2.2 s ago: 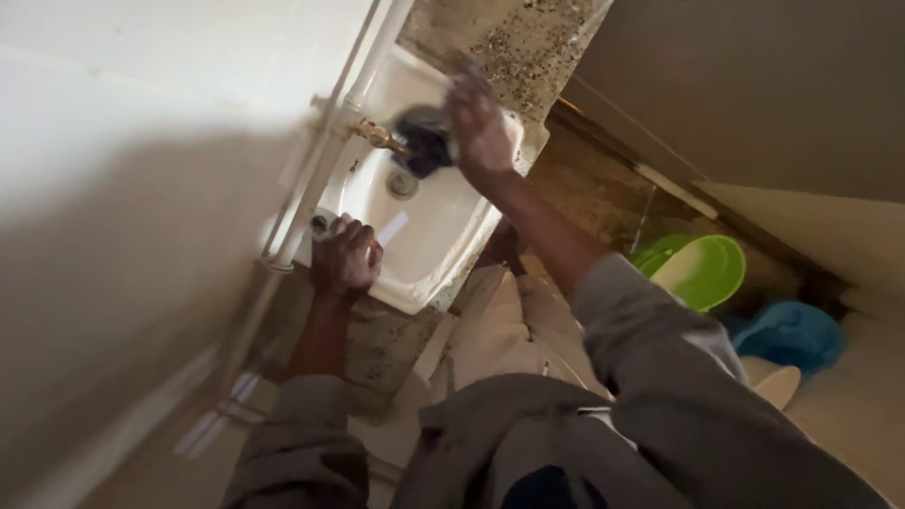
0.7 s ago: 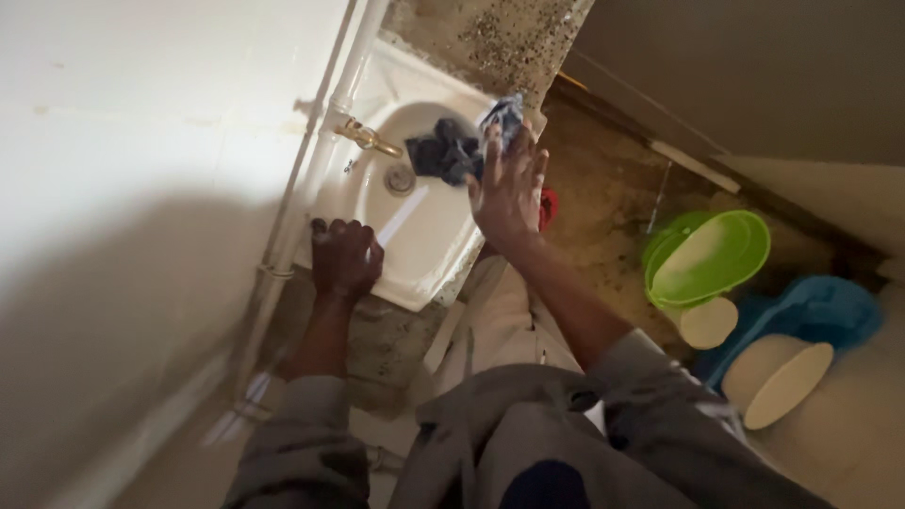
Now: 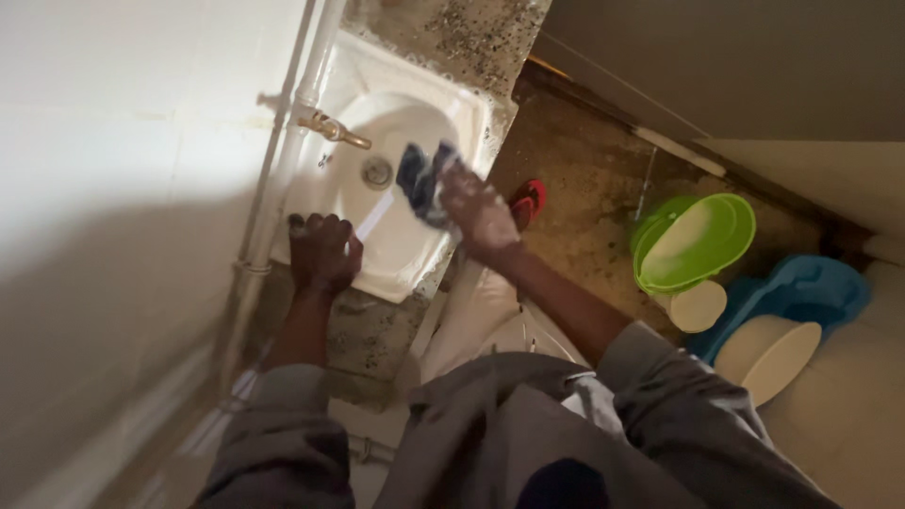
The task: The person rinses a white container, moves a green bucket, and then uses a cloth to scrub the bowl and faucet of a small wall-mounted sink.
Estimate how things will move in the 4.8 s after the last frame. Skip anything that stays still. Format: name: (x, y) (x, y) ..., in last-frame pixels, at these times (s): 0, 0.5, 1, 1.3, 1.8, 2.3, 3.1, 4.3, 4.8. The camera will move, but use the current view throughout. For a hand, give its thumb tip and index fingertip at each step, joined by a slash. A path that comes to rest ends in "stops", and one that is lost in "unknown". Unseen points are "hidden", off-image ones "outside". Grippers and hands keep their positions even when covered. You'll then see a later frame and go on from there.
dark blue soapy cloth: (426, 181) (409, 173) (391, 242) (379, 180) (380, 189) (385, 181) (411, 119) (433, 108) (464, 68)
left hand: (353, 238)/(346, 240) (395, 224)/(390, 211) (384, 260)/(361, 251) (363, 266)/(354, 260) (351, 235)/(347, 236) (364, 239)/(358, 252) (397, 247)/(373, 218) (397, 243)/(359, 219) (397, 241)/(357, 214)
right hand: (453, 217)/(440, 183) (423, 168)/(428, 140) (409, 275)/(401, 250) (372, 195)/(395, 175) (370, 206)/(400, 184) (365, 200)/(399, 177) (408, 146)/(398, 136) (461, 126)/(439, 85) (477, 94)/(465, 65)

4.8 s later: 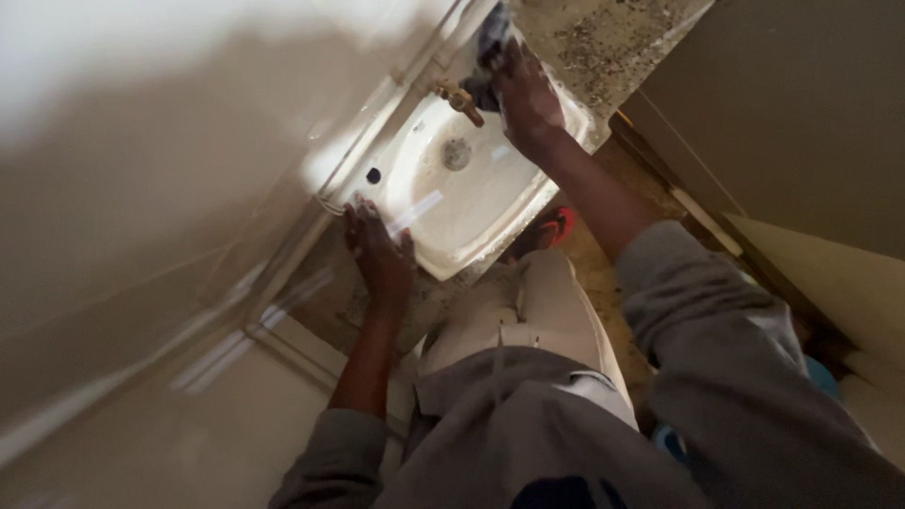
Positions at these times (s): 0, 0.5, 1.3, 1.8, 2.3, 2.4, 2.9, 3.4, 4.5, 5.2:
dark blue soapy cloth: (489, 59) (502, 206) (389, 244) (400, 174) (422, 144) (412, 186) (479, 158) (435, 180) (441, 195) (429, 182)
left hand: (406, 233)/(368, 202) (390, 232)/(356, 216) (351, 249)/(352, 232) (397, 237)/(364, 223) (388, 219)/(381, 181) (383, 225)/(381, 190) (429, 221)/(432, 200) (404, 222)/(400, 210) (387, 231)/(384, 228) (398, 222)/(397, 221)
right hand: (498, 88)/(491, 57) (505, 242)/(508, 206) (399, 262)/(381, 237) (436, 173)/(431, 137) (422, 191)/(427, 163) (411, 237)/(402, 210) (483, 197)/(473, 152) (442, 198)/(438, 190) (483, 167)/(472, 157) (453, 226)/(440, 189)

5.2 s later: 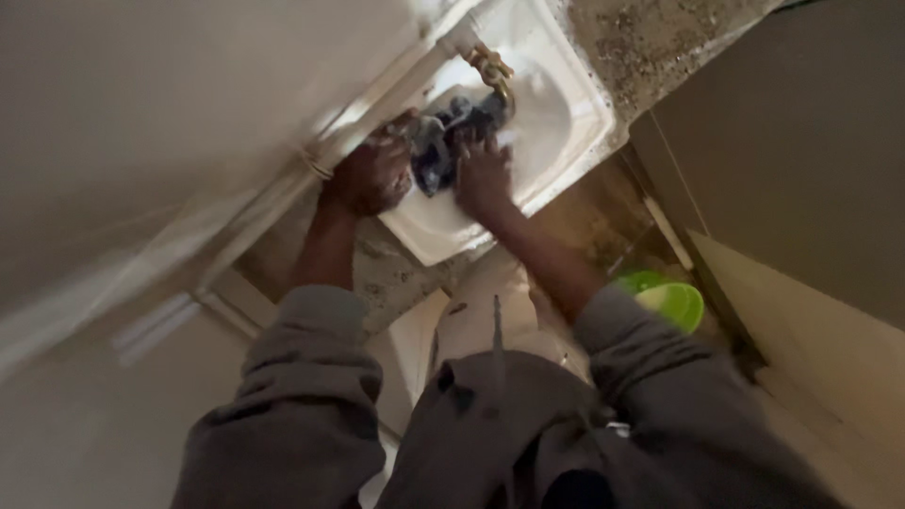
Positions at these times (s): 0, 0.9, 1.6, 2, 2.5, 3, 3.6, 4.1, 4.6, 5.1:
dark blue soapy cloth: (445, 139) (449, 127) (502, 154) (448, 161) (535, 62) (427, 155) (480, 174) (438, 216) (475, 169) (562, 168)
left hand: (407, 169)/(406, 168) (409, 173)/(402, 172) (398, 172)/(393, 165) (402, 161)/(400, 155) (400, 158)/(396, 150) (394, 156)/(398, 127) (394, 156)/(401, 117) (392, 161)/(400, 125) (391, 163)/(402, 138) (377, 165)/(381, 150)
right hand: (459, 189)/(455, 148) (455, 155)/(453, 116) (494, 158)/(481, 161) (424, 218)/(447, 196) (556, 105)/(551, 83) (430, 167)/(432, 139) (478, 211)/(456, 178) (447, 252)/(462, 236) (456, 223)/(473, 203) (564, 178)/(573, 151)

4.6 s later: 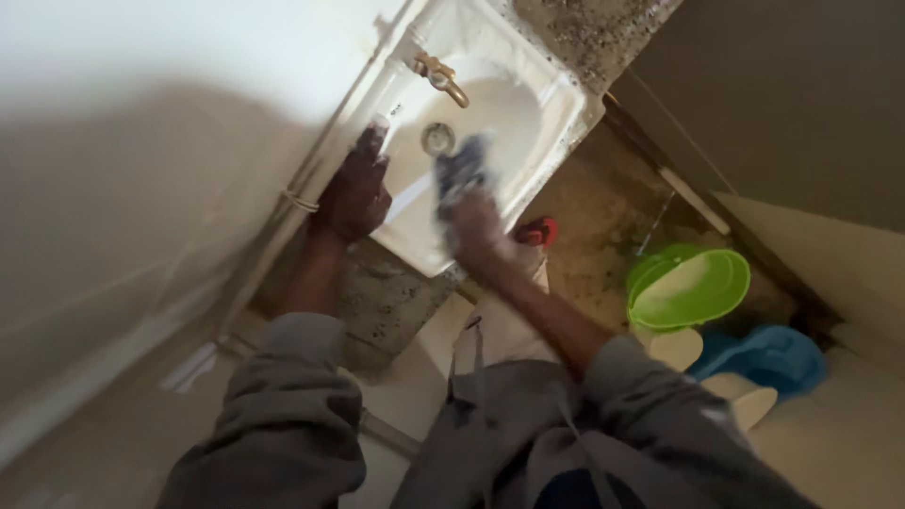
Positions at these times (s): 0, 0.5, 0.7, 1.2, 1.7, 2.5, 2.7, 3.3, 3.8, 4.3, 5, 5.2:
dark blue soapy cloth: (461, 175) (545, 158) (566, 123) (430, 284) (534, 77) (524, 67) (499, 7) (431, 103) (469, 101) (429, 249) (474, 228) (545, 217)
left hand: (378, 187)/(384, 162) (366, 192)/(366, 177) (368, 190)/(368, 175) (372, 189)/(370, 180) (391, 186)/(390, 173) (399, 203)/(398, 187) (406, 206)/(404, 189) (394, 199)/(401, 169) (406, 208)/(401, 177) (410, 268)/(406, 256) (459, 241)/(452, 230) (541, 224)/(531, 209)
right hand: (453, 232)/(465, 209) (549, 167)/(552, 139) (574, 144)/(578, 111) (441, 303)/(435, 281) (573, 66)/(574, 27) (503, 85)/(519, 41) (468, 25)/outside (442, 110)/(437, 82) (478, 97)/(466, 78) (447, 274)/(428, 255) (508, 266)/(486, 242) (556, 256)/(556, 223)

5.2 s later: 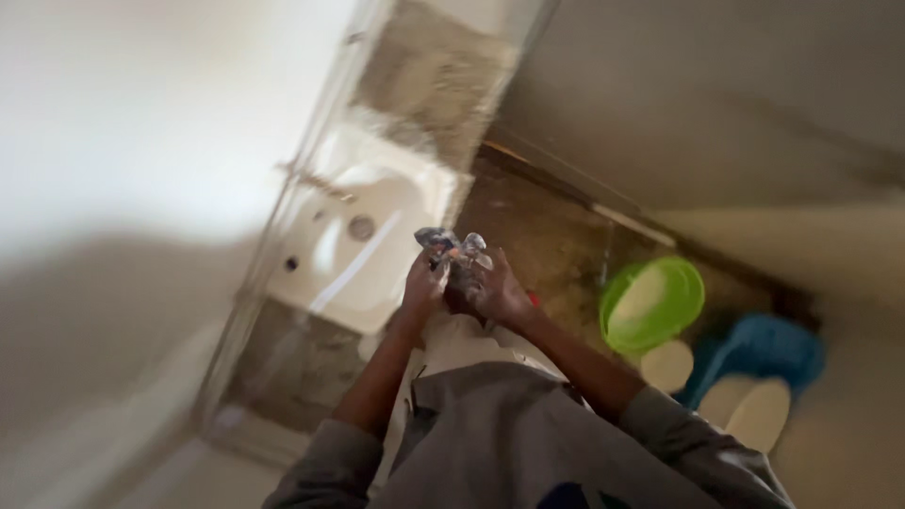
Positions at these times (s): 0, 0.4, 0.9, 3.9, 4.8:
dark blue soapy cloth: (451, 249) (541, 248) (631, 264) (626, 267) (644, 235)
left hand: (449, 256)/(441, 244) (543, 247)/(538, 240) (611, 260)/(614, 246) (648, 248)/(651, 246) (636, 232)/(636, 229)
right hand: (466, 283)/(460, 253) (548, 278)/(552, 254) (626, 298)/(631, 274) (613, 287)/(611, 285) (669, 245)/(659, 230)

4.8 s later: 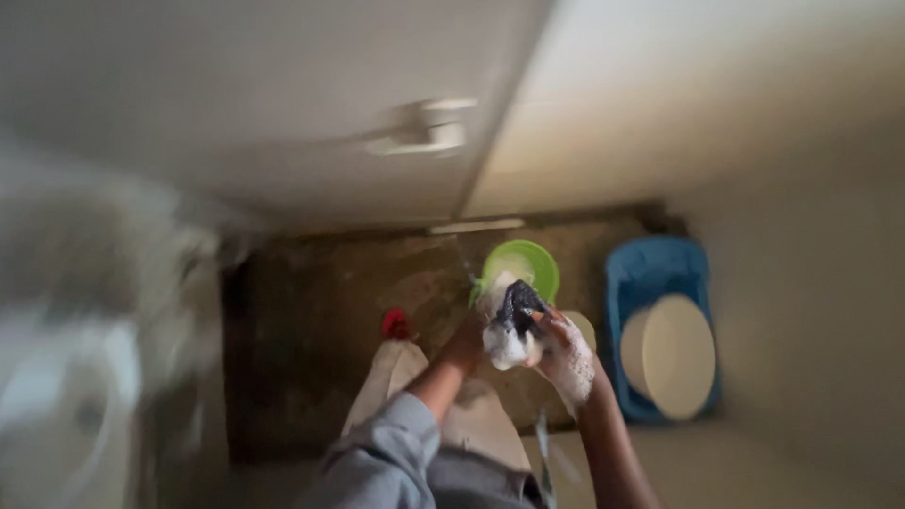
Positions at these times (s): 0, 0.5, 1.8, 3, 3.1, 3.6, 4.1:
dark blue soapy cloth: (513, 322) (221, 244) (116, 180) (104, 95) (117, 101) (125, 99) (63, 68)
left hand: (525, 306)/(527, 301) (191, 256)/(189, 246) (31, 245)/(32, 240) (36, 242)/(30, 235) (39, 243)/(34, 237) (47, 238)/(44, 231) (42, 246)/(34, 236)
right hand: (537, 330)/(530, 311) (230, 212)/(254, 195) (127, 209)/(122, 189) (132, 142)/(113, 115) (143, 160)/(134, 121) (137, 103)/(126, 67) (64, 126)/(44, 90)

